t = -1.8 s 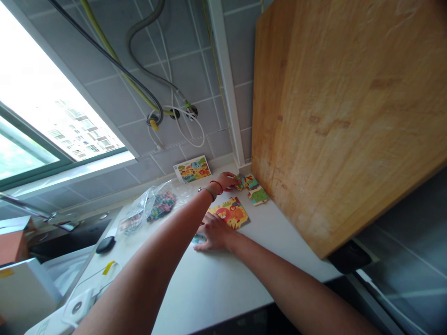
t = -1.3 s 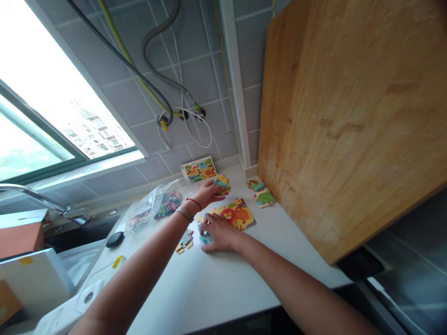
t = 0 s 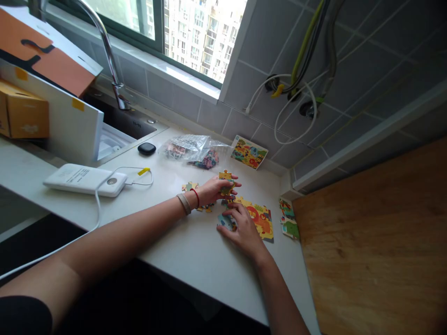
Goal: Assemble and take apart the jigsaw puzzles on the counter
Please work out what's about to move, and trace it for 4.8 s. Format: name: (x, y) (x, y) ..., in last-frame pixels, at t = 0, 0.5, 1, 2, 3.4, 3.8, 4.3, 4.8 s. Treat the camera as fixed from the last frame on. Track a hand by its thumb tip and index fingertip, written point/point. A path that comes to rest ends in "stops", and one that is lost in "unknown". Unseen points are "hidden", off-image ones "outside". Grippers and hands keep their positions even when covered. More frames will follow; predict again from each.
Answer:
yellow and green puzzle piece: (226, 184) (227, 185) (226, 185) (236, 199) (239, 210) (238, 210) (237, 206) (237, 206)
blue and green puzzle piece: (226, 221) (228, 222) (228, 223) (251, 202) stops
left hand: (234, 184)/(237, 178) (235, 184)/(236, 179) (235, 184)/(236, 179) (249, 208)/(247, 206) (246, 212)/(247, 210) (247, 213)/(247, 211) (248, 209)/(248, 208) (247, 208)/(249, 207)
right hand: (221, 226)/(223, 216) (221, 226)/(221, 217) (223, 229)/(221, 219) (251, 204)/(255, 198) stops

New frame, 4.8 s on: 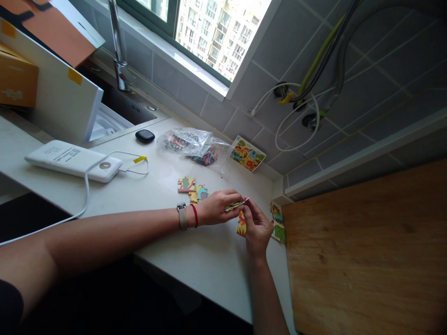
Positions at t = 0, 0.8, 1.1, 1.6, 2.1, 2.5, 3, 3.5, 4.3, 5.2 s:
yellow and green puzzle piece: (233, 206) (231, 195) (229, 198) (230, 195) (232, 198) (228, 196) (228, 193) (226, 191) (228, 193) (224, 190)
blue and green puzzle piece: (244, 202) (246, 202) (249, 202) (251, 204) (249, 211) (254, 209) (252, 209) (252, 208) (254, 213) hidden
left hand: (243, 209)/(244, 207) (248, 199)/(243, 203) (235, 191)/(239, 192) (244, 203)/(240, 196) (247, 204)/(242, 202) (239, 182)/(239, 192) (242, 199)/(238, 193) (241, 198)/(237, 192) (238, 202)/(236, 197) (238, 183)/(233, 186)
right hand: (245, 207)/(248, 198) (250, 204)/(253, 198) (254, 204)/(260, 196) (255, 204)/(260, 198) (249, 206)/(249, 205) (256, 205)/(257, 205) (251, 205)/(253, 206) (254, 204)/(256, 207) (254, 205)/(256, 201) (239, 208)/(239, 207)

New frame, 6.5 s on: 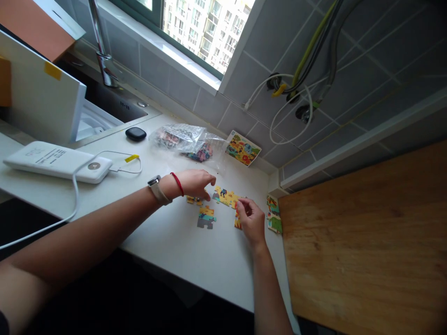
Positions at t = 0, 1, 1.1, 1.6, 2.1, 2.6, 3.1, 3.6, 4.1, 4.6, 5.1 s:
yellow and teal puzzle piece with gray patch: (196, 198) (213, 197) (217, 207) (218, 212) (218, 214) (223, 215) (220, 217) (219, 220) stops
yellow patterned puzzle piece: (183, 179) (183, 179) (183, 179) (183, 179) (183, 179) (183, 179) (200, 192) (200, 191) (197, 192) (203, 187) (206, 186)
left hand: (209, 199)/(212, 187) (205, 204)/(220, 193) (211, 213)/(226, 204) (204, 226)/(225, 194) (200, 227)/(225, 191) (200, 226)/(218, 201) (201, 212)/(215, 189) (201, 204)/(208, 190) (192, 205)/(205, 189) (203, 194)/(207, 188) (204, 192)/(217, 182)
right hand: (239, 202)/(237, 201) (224, 205)/(223, 198) (227, 205)/(227, 194) (220, 210)/(220, 207) (220, 210)/(224, 213) (220, 220)/(215, 213) (214, 226)/(213, 213) (211, 229)/(214, 214) stops

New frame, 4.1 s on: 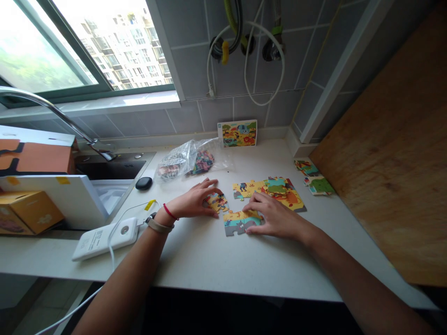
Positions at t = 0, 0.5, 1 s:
yellow patterned puzzle piece: (218, 202) (220, 194) (220, 192)
left hand: (217, 217)/(222, 195) (221, 202)/(223, 193) (220, 200)/(226, 183)

